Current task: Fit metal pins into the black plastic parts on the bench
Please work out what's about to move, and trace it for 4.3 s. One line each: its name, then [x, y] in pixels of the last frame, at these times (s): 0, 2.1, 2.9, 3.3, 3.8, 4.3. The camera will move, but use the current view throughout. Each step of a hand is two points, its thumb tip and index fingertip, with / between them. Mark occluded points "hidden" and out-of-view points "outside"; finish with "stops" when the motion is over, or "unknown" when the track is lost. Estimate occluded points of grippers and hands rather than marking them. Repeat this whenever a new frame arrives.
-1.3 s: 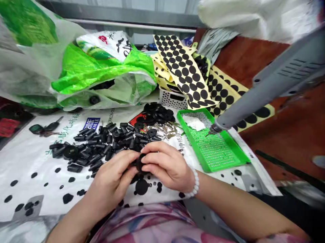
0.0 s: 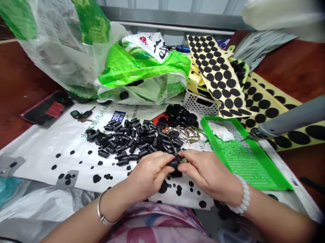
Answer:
round black plastic disc: hidden hidden [177, 126] [184, 137] [179, 141] [174, 141]
metal pin: hidden hidden [215, 138] [206, 141] hidden hidden
left hand: [171, 166]/[176, 162] [157, 133]/[155, 124] [183, 128]/[179, 124] [181, 132]/[193, 137] [174, 136]/[186, 140] [171, 137]/[179, 140]
right hand: [178, 163]/[178, 157] [194, 138]/[192, 143] [220, 140]/[211, 137] [218, 146]/[206, 140] [195, 147]/[196, 150] [205, 150]/[202, 156]

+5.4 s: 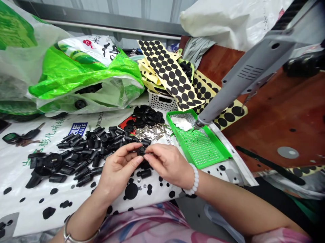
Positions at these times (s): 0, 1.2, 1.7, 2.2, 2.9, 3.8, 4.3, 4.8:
round black plastic disc: [141, 151] [142, 161] [140, 160] [138, 163] [134, 172] [143, 165] [157, 155] [177, 141]
metal pin: [144, 155] [145, 160] [147, 159] [143, 163] [137, 170] hidden hidden hidden
left hand: [144, 158]/[141, 146] [134, 163]/[138, 154] [132, 163]/[139, 160] [130, 162]/[137, 159] [127, 167]/[136, 167] [138, 164]/[147, 162] [146, 159]/[150, 153] [164, 162]/[164, 160]
right hand: [146, 157]/[146, 157] [148, 164]/[146, 165] [139, 171]/[139, 153] [137, 173]/[135, 159] [134, 183]/[130, 161] [146, 163]/[142, 161] [163, 152]/[159, 151] [182, 141]/[180, 139]

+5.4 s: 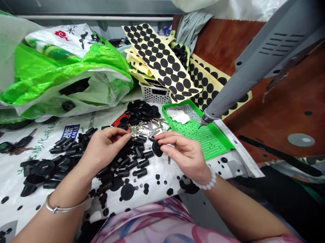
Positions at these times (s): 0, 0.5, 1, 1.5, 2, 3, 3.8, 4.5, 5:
round black plastic disc: [157, 148] [144, 147] [137, 157] [141, 166] [143, 156] [143, 164] [136, 161] hidden hidden
black plastic sleeve: hidden [128, 142] [131, 153] [133, 166] [137, 159] hidden [129, 163] hidden hidden
left hand: [132, 135]/[128, 135] [126, 136]/[130, 137] [130, 153]/[135, 149] [134, 166]/[142, 162] [133, 164]/[141, 152] [133, 170]/[144, 158] [130, 164]/[136, 157] unknown
right hand: [163, 147]/[160, 146] [152, 149]/[147, 144] [148, 158]/[137, 152] [141, 178]/[133, 158] [139, 158]/[140, 159] [140, 154]/[146, 178] [133, 164]/[138, 157] [126, 135]/[133, 142] [154, 130]/[155, 132]

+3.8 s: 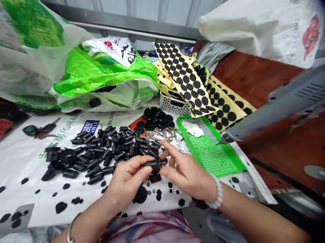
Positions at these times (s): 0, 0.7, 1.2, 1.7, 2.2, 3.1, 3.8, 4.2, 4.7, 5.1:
round black plastic disc: hidden hidden hidden hidden hidden [163, 148] [161, 149] [161, 153] [164, 154] [165, 156]
metal pin: hidden hidden hidden hidden [180, 133] [172, 146] [170, 153] [170, 158] [169, 156] [169, 155]
right hand: [157, 167]/[157, 162] [150, 139]/[153, 146] [169, 138]/[170, 141] [167, 141]/[165, 144] [181, 128]/[180, 129] [178, 143]/[174, 143] [182, 158]/[171, 160] [179, 166]/[168, 165] [175, 160]/[168, 157] [171, 160]/[167, 162]

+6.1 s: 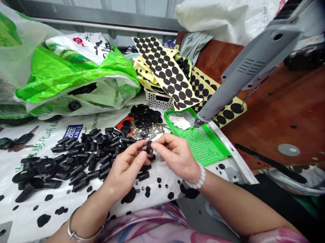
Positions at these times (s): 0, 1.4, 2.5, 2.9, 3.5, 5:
round black plastic disc: [149, 149] [139, 163] [142, 163] [138, 163] [146, 167] [153, 159]
metal pin: [153, 150] [141, 162] [144, 161] hidden hidden hidden
left hand: [146, 153]/[148, 143] [133, 163]/[139, 161] [133, 163]/[138, 160] [130, 162]/[136, 158] [141, 168]/[149, 161] [145, 163]/[146, 156]
right hand: [152, 144]/[156, 151] [130, 178]/[131, 151] [134, 179]/[136, 153] [131, 179]/[131, 153] [154, 165]/[150, 165] [161, 163]/[155, 157]

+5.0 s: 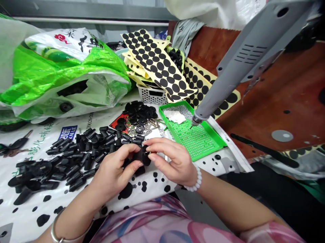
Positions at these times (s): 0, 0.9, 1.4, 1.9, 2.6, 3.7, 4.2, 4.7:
round black plastic disc: [145, 155] [143, 163] [141, 160] [144, 158] [146, 165] hidden hidden hidden
black plastic sleeve: [137, 156] [134, 166] [134, 163] [137, 161] [138, 166] hidden hidden hidden
left hand: [138, 159]/[139, 152] [135, 168]/[144, 159] [134, 164]/[140, 157] [136, 164]/[142, 156] [140, 167]/[148, 161] unknown
right hand: [152, 158]/[145, 152] [142, 173]/[135, 154] [133, 170]/[141, 153] [137, 170]/[150, 166] [141, 178]/[141, 158] [143, 134]/[144, 137] [155, 126]/[155, 130] [154, 124]/[153, 127]

